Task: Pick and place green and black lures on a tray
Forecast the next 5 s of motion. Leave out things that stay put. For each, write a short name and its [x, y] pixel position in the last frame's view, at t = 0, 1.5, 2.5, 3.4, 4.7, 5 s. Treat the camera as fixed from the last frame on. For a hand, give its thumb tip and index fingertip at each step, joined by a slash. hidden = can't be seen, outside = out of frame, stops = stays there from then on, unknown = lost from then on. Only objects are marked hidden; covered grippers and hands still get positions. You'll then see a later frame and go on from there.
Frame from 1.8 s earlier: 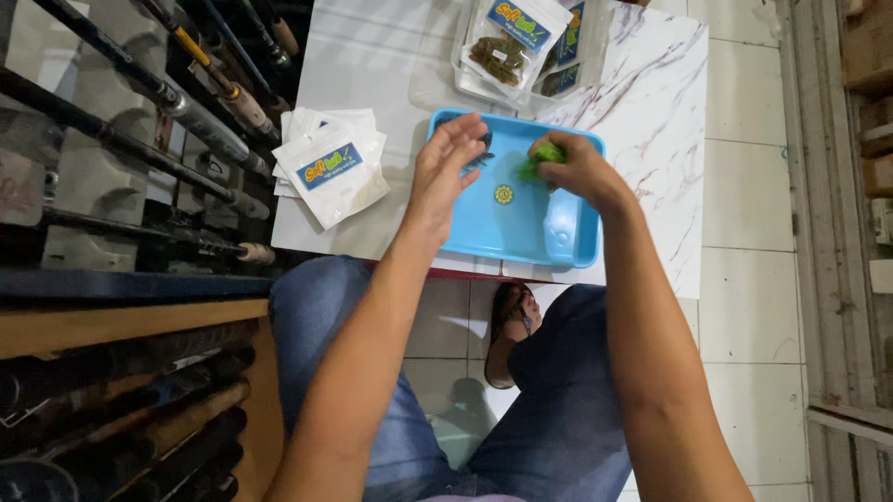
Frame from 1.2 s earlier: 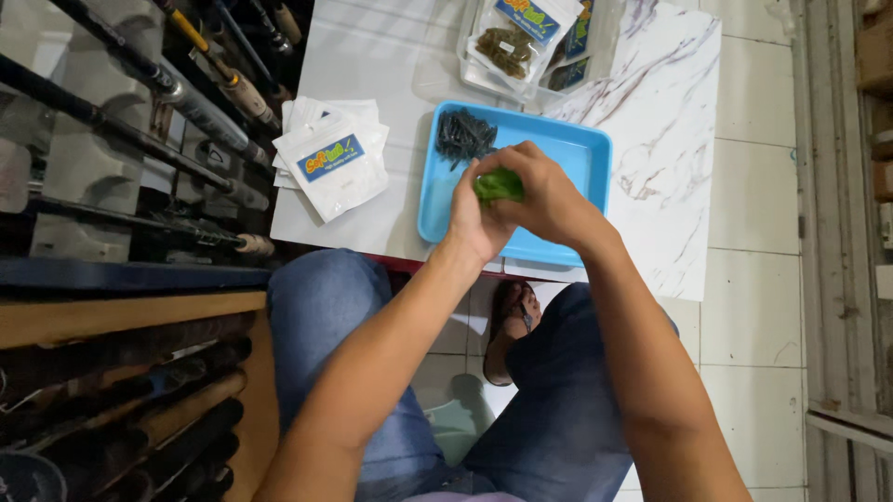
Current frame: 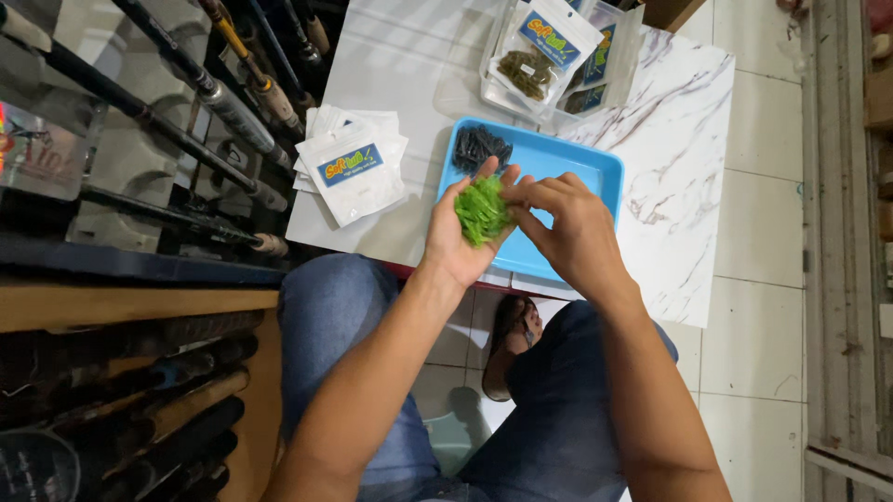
bunch of green soft lures: [481, 209] [405, 170] [417, 174] [474, 200] [419, 175] [421, 176]
left hand: [470, 176]/[495, 157] [383, 143]/[394, 115] [395, 146]/[412, 120] [462, 167]/[481, 154] [397, 144]/[413, 121] [400, 145]/[416, 122]
right hand: [513, 210]/[506, 201] [464, 207]/[455, 191] [481, 216]/[462, 206] [500, 175]/[502, 183] [463, 224]/[455, 216] [463, 194]/[458, 190]

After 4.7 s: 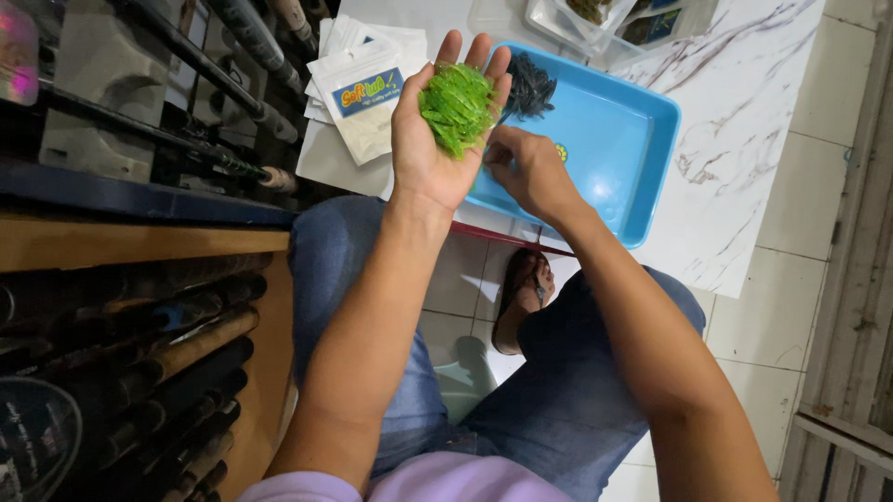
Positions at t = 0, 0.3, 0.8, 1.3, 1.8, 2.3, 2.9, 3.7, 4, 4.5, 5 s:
bunch of green soft lures: [456, 106] [459, 108] [493, 125] [499, 132] [512, 138] [464, 109] [456, 107] [460, 109] [475, 114] [514, 142] [475, 116]
single green soft lure: hidden hidden hidden hidden [554, 116] [521, 136] hidden hidden hidden hidden hidden
left hand: [433, 65]/[455, 37] [436, 67]/[459, 38] [478, 87]/[502, 62] [483, 93]/[509, 68] [498, 101]/[522, 83] [443, 74]/[460, 46] [433, 72]/[452, 44] [439, 71]/[458, 47] [453, 75]/[475, 49] [504, 99]/[531, 81] [453, 80]/[478, 56]
right hand: [496, 169]/[489, 159] [506, 133]/[501, 127] [535, 121]/[536, 113] [538, 130]/[545, 131] [577, 120]/[582, 128] [542, 135]/[538, 142] [487, 186]/[495, 186] [489, 177]/[498, 165] [548, 108]/[539, 106] [547, 120]/[554, 121] [555, 116]/[550, 129]

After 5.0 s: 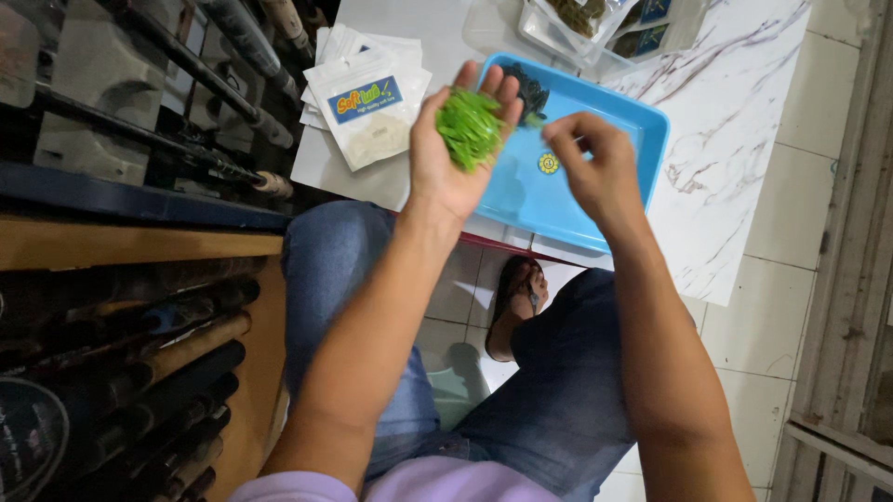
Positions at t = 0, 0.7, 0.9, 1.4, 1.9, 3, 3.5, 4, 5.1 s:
left hand: [447, 89]/[472, 66] [433, 83]/[455, 56] [434, 83]/[455, 57] [433, 82]/[457, 57] [453, 90]/[477, 65] [442, 88]/[460, 62] [441, 88]/[459, 62] [438, 87]/[456, 61] [461, 94]/[482, 72]
right hand: [547, 127]/[542, 139] [485, 178]/[503, 201] [487, 182]/[504, 201] [491, 192]/[494, 204] [520, 138]/[523, 117] [519, 158]/[514, 155] [495, 194]/[495, 193] [498, 193]/[501, 180] [515, 151]/[513, 146]

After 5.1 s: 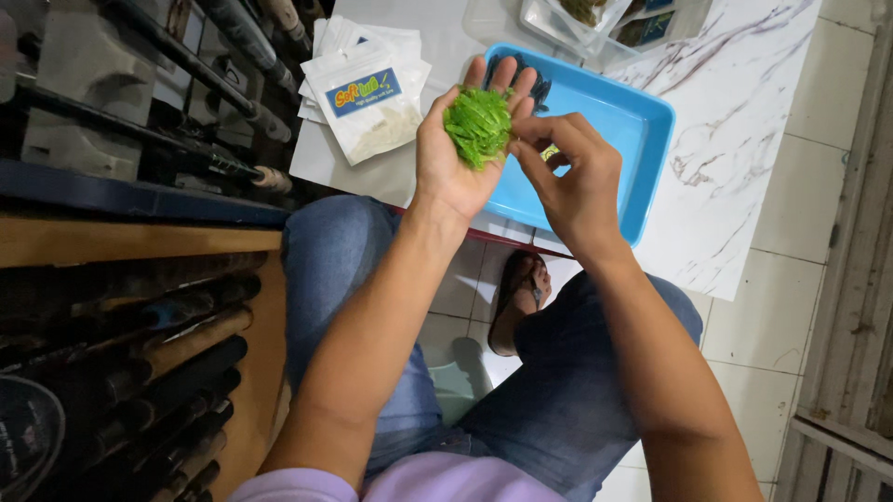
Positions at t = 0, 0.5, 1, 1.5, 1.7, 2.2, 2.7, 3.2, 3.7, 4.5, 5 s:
bunch of green soft lures: [477, 125] [467, 118] [454, 110] [450, 109] [448, 108] [449, 109] [490, 130] [487, 133] [456, 113] [454, 114] [471, 122]
single green soft lure: hidden hidden hidden hidden hidden hidden hidden [538, 112] [507, 163] hidden hidden
left hand: [461, 86]/[482, 64] [447, 84]/[464, 54] [431, 75]/[448, 46] [427, 74]/[442, 44] [425, 74]/[441, 45] [426, 73]/[443, 45] [476, 92]/[497, 71] [474, 94]/[495, 74] [435, 76]/[452, 48] [433, 76]/[452, 52] [453, 82]/[474, 61]
right hand: [515, 145]/[513, 139] [554, 114]/[554, 119] [534, 118]/[536, 118] [487, 153]/[485, 154] [476, 181]/[481, 173] [504, 152]/[497, 147] [532, 130]/[529, 112] [568, 111]/[565, 116] [523, 160]/[524, 159] [484, 153]/[482, 142] [526, 121]/[522, 92]

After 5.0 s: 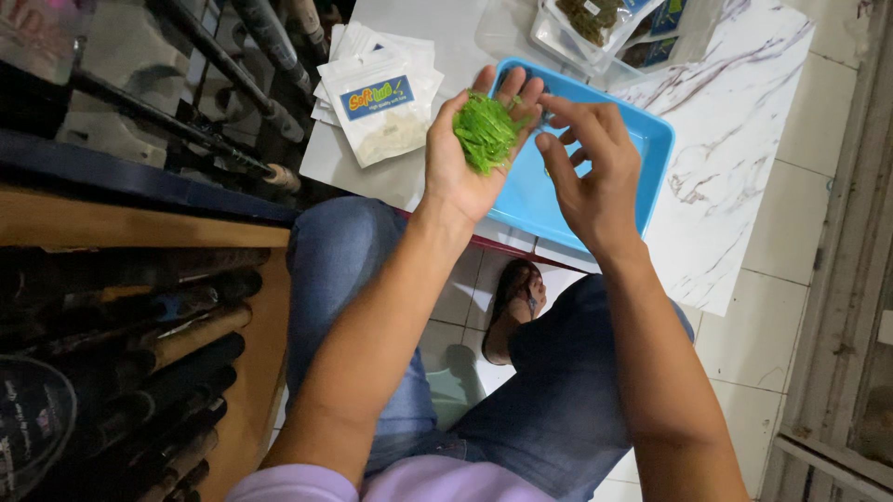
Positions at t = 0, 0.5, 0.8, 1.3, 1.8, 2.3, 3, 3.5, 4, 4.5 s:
bunch of green soft lures: [486, 131] [486, 131] [472, 117] [469, 116] [470, 117] [497, 135] [515, 151] [474, 121] stops
single green soft lure: hidden [545, 125] [544, 138] [489, 192] hidden hidden hidden hidden hidden hidden
single green soft lure: hidden hidden hidden hidden hidden hidden [565, 122] [542, 135] hidden hidden
left hand: [470, 92]/[492, 72] [472, 92]/[491, 72] [452, 81]/[468, 57] [448, 80]/[464, 54] [449, 81]/[465, 55] [479, 100]/[501, 79] [502, 114]/[526, 101] [456, 84]/[475, 62] stops
right hand: [543, 132]/[541, 104] [572, 125]/[569, 124] [562, 140]/[558, 141] [506, 186]/[506, 185] [494, 171]/[504, 156] [552, 129]/[553, 115] [593, 112]/[590, 114] [552, 131]/[552, 115] [507, 187]/[501, 159] [523, 166]/[513, 152]

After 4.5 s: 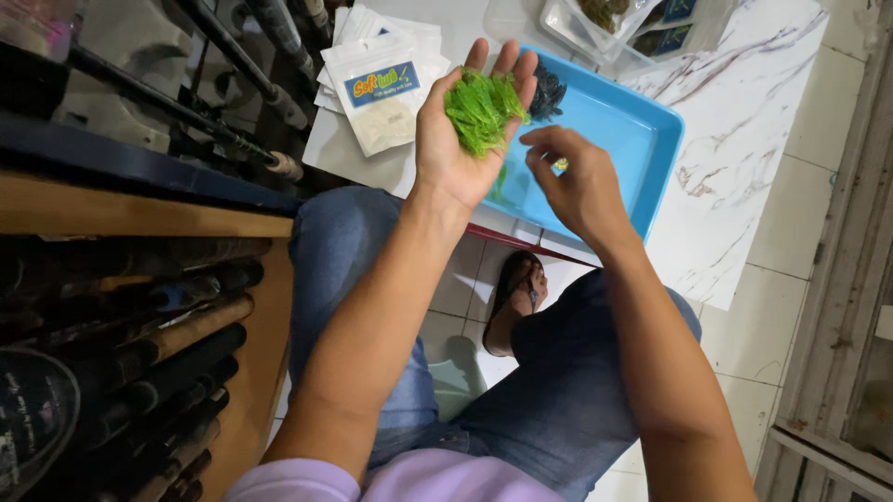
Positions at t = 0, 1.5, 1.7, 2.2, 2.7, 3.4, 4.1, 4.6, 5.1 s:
bunch of green soft lures: [481, 110] [495, 121] [481, 110] [482, 113] [489, 118] [499, 122] [480, 110] [481, 110] [504, 126]
single green soft lure: hidden [591, 108] [537, 138] hidden hidden hidden hidden hidden hidden
single green soft lure: hidden hidden hidden hidden hidden [552, 117] [513, 148] hidden hidden
left hand: [463, 72]/[482, 46] [480, 83]/[501, 60] [465, 74]/[484, 47] [465, 75]/[485, 49] [475, 79]/[496, 54] [485, 84]/[506, 63] [464, 73]/[484, 47] [466, 71]/[484, 46] [492, 88]/[512, 66]
right hand: [532, 157]/[522, 142] [604, 114]/[595, 127] [552, 133]/[545, 141] [508, 184]/[516, 188] [539, 161]/[545, 145] [576, 126]/[572, 121] [527, 145]/[526, 144] [501, 195]/[504, 190] [552, 140]/[571, 114]

